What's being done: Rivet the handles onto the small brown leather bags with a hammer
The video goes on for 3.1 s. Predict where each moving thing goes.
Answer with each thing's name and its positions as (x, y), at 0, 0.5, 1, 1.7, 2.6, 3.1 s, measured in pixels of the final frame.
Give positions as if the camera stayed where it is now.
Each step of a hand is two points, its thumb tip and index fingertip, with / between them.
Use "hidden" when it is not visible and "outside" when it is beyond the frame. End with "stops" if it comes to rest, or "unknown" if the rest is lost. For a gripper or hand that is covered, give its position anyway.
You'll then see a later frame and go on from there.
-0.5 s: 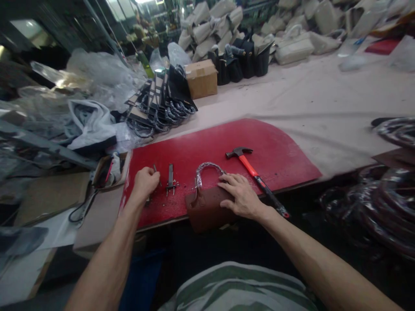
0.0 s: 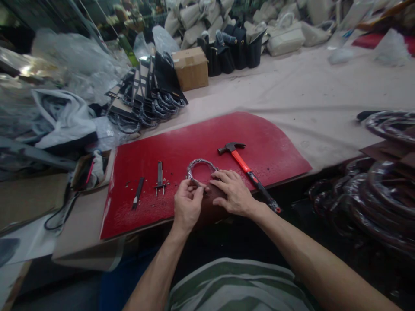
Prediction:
claw hammer with orange and black handle: (245, 168) (245, 168) (245, 168) (250, 167) (299, 143) (250, 166)
thin metal punch: (199, 184) (202, 187) (204, 188) (206, 191) stops
left hand: (203, 186)/(198, 183) (204, 189)/(202, 186) (205, 193)/(207, 189) stops
right hand: (213, 202)/(210, 182) (213, 202)/(210, 182) (214, 202)/(210, 183) (257, 178)/(256, 173) (274, 188)/(280, 200) (254, 173)/(258, 181)

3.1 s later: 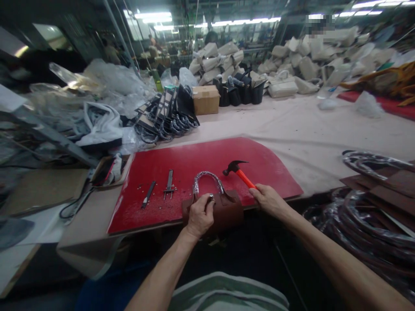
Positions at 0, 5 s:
thin metal punch: (211, 199) (147, 197)

